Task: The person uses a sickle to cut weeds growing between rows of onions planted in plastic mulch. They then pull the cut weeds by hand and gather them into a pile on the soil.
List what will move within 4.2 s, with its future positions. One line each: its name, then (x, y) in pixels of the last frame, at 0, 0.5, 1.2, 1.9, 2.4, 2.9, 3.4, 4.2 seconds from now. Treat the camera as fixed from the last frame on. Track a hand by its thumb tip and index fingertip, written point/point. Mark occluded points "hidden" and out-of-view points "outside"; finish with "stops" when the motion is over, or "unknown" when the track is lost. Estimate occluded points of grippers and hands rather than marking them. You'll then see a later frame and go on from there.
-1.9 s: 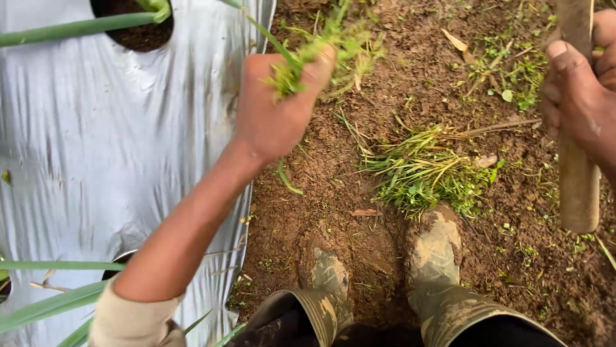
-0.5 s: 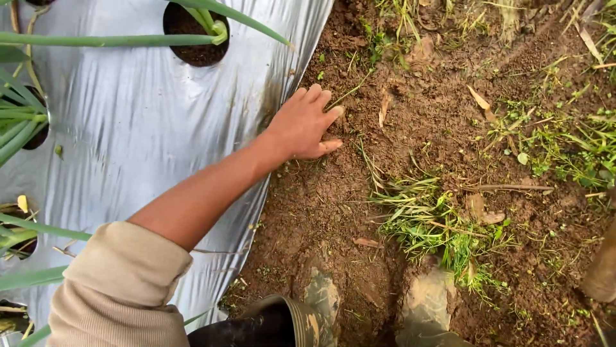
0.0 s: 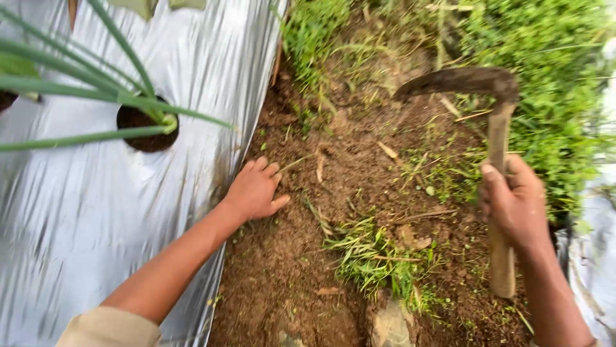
sickle with wooden handle: (499, 145) (506, 145) (517, 148) (513, 152) (520, 157) (538, 161) (534, 160) (519, 168)
thin pale green grass stem: (294, 163) (319, 156) (416, 237) (402, 241) (395, 243) stops
left hand: (288, 199)/(273, 178) (317, 192)/(312, 168) (389, 280)/(389, 252) (382, 266)/(390, 241) (352, 220)/(353, 208) (331, 188)/(330, 182) (360, 187)/(357, 185) (363, 212)/(359, 187)
right hand: (484, 169)/(490, 179) (495, 165)/(491, 176) (500, 168)/(501, 177) (498, 170)/(498, 179) (506, 174)/(502, 183) (525, 175)/(518, 177) (517, 175)/(510, 178) (504, 190)/(495, 186)

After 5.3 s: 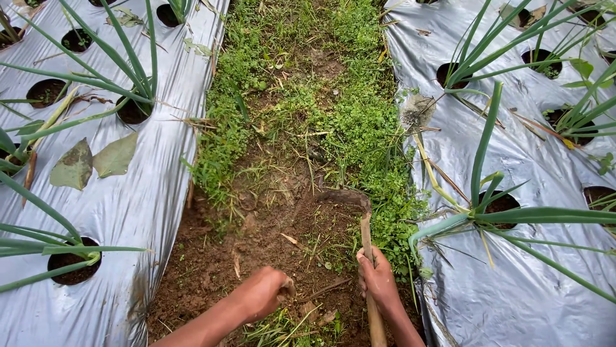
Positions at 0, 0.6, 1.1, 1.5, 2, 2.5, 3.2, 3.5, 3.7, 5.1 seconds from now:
sickle with wooden handle: (367, 239) (375, 245) (368, 234) (325, 207) (328, 228) (343, 232) (346, 233) (346, 231) (345, 231) (326, 211)
left hand: (272, 295)/(287, 301) (305, 318)/(293, 307) (279, 303)/(306, 301) (263, 296)/(273, 302) (261, 313)/(272, 300) (254, 260)/(257, 261) (242, 245)/(244, 245) (242, 245)/(244, 246) (243, 246)/(241, 249) (232, 212)/(229, 197)
right hand: (360, 256)/(357, 255) (366, 262)/(364, 264) (364, 251)/(365, 256) (320, 218)/(325, 222) (320, 234)/(324, 237) (338, 240)/(341, 240) (343, 241)/(349, 235) (344, 241)/(349, 236) (343, 240)/(347, 235) (324, 219)/(329, 223)

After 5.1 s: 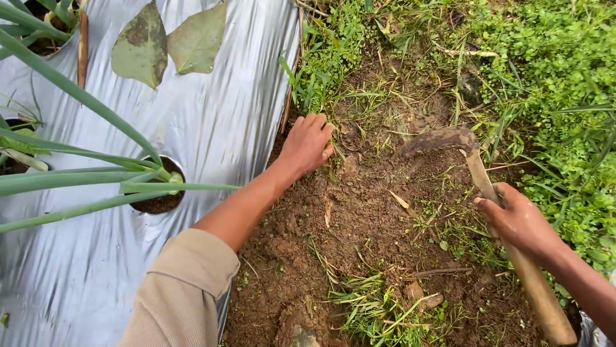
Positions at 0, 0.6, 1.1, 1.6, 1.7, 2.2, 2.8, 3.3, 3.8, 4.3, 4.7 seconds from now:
sickle with wooden handle: (485, 188) (486, 185) (486, 179) (469, 145) (454, 135) (410, 145) (419, 120) (429, 121) (401, 152) (399, 165) (422, 119)
small muddy grass tuft: hidden hidden hidden hidden hidden (334, 112) (330, 118) (331, 118) (328, 118) stops
left hand: (332, 148)/(330, 127) (333, 146)/(332, 113) (324, 129)/(323, 123) (315, 125)/(321, 126) (317, 125)/(321, 127) (319, 125)/(322, 126) (319, 123)/(320, 127) (317, 121)/(321, 122) (315, 125)/(318, 126) (313, 127)/(316, 130) (311, 129)/(315, 134)
right hand: (481, 201)/(482, 204) (481, 200)/(485, 207) (482, 193)/(489, 203) (464, 162)/(458, 158) (447, 152)/(443, 147) (409, 160)/(407, 153) (409, 145)/(405, 141) (411, 148)/(409, 143) (404, 163)/(400, 160) (396, 176)/(395, 175) (415, 144)/(413, 140)

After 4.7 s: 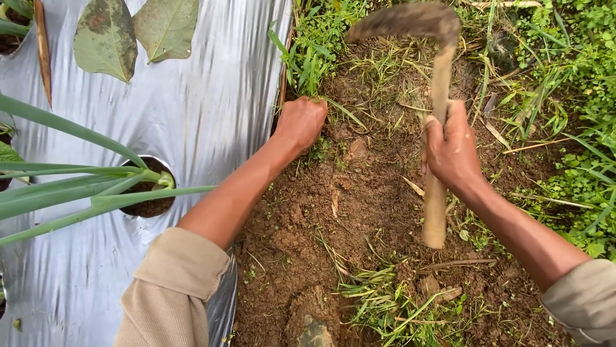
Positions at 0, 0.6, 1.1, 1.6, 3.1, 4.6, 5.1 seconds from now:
sickle with wooden handle: (440, 94) (412, 136) (414, 152) (501, 196) (490, 283) (529, 244) (527, 245)
small muddy grass tuft: (327, 100) (323, 102) (329, 115) (379, 163) (392, 281) hidden hidden
small green weed sprigs: hidden hidden hidden hidden (321, 156) (325, 148) (321, 131)
left hand: (312, 111)/(317, 115) (303, 115)/(312, 118) (312, 127)/(321, 122) (359, 181)/(361, 184) (399, 307)/(396, 260) (311, 163)/(314, 156) (298, 129)/(307, 135)
right hand: (431, 125)/(429, 120) (410, 149)/(408, 148) (411, 166)/(410, 160) (495, 207)/(496, 214) (494, 304)/(495, 283) (525, 260)/(529, 260) (523, 261)/(529, 264)

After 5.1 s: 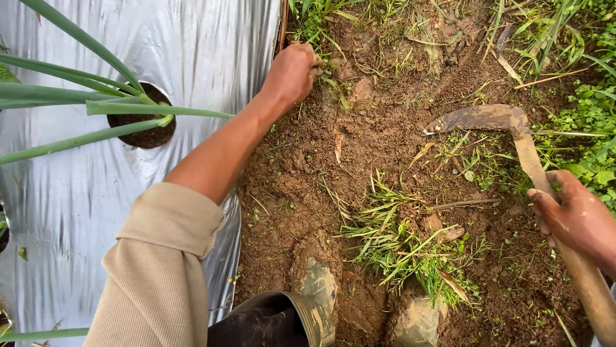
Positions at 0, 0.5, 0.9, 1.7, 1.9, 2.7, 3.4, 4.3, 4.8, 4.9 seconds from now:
small green weed sprigs: (325, 69) (341, 79) (342, 77) (346, 91) (383, 122) (418, 197) stops
left hand: (302, 67)/(311, 73) (328, 83)/(334, 79) (331, 88)/(329, 103) (336, 108)/(346, 107) (379, 133)/(377, 137) (413, 215)/(405, 201) (346, 95)/(329, 82) (322, 70)/(322, 81) (339, 97)/(323, 95) (339, 99)/(320, 103)

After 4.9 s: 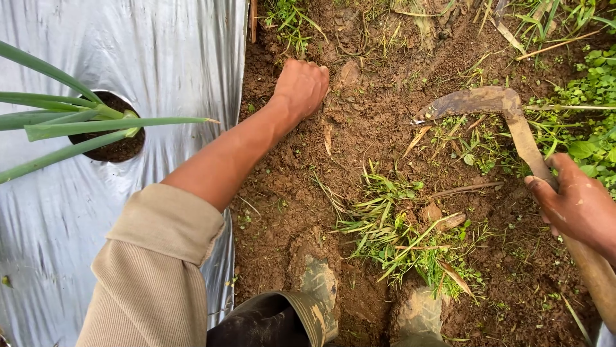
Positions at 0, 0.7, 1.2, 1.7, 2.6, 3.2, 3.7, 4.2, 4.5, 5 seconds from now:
sickle with wooden handle: (532, 158) (531, 158) (534, 161) (535, 159) (554, 122) (498, 40) (504, 16) (489, 117) (489, 131) (511, 77)
left hand: (324, 83)/(303, 90) (313, 80)/(315, 100) (321, 91)/(312, 95) (397, 172)/(380, 175) (403, 205)/(397, 195) (367, 201)/(385, 201) (392, 196)/(389, 181) (412, 177)/(423, 145) (407, 131)/(411, 83) (404, 120)/(396, 90)
right hand: (527, 177)/(539, 175) (528, 178)/(539, 172) (526, 178)/(539, 182) (528, 177)/(539, 182) (545, 147)/(545, 143) (491, 55)/(493, 51) (493, 41)/(496, 37) (487, 134)/(487, 133) (490, 148)/(487, 145) (512, 95)/(509, 95)

